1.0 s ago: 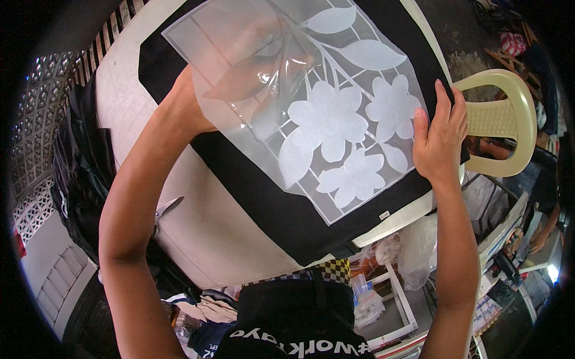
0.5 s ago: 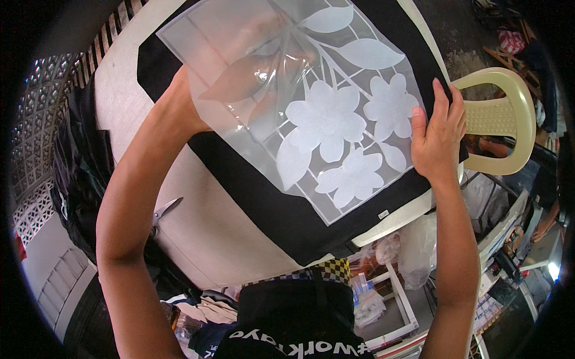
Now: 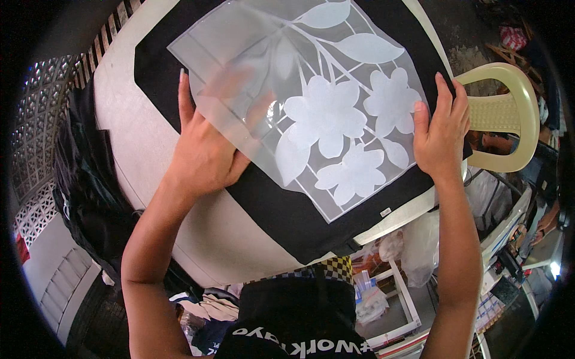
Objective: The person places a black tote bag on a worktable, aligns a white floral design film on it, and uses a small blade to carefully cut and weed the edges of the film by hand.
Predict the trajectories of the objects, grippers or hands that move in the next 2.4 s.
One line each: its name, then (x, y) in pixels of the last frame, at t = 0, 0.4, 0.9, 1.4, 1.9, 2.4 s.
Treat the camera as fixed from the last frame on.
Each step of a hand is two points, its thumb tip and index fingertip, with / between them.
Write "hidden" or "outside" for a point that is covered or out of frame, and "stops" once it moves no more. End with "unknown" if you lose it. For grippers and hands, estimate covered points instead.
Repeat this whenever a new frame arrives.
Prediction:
left hand: (247, 133)/(272, 96) (254, 148)/(279, 114) (254, 162)/(272, 136) (257, 164)/(279, 142) (272, 161)/(296, 130) (276, 164)/(295, 129)

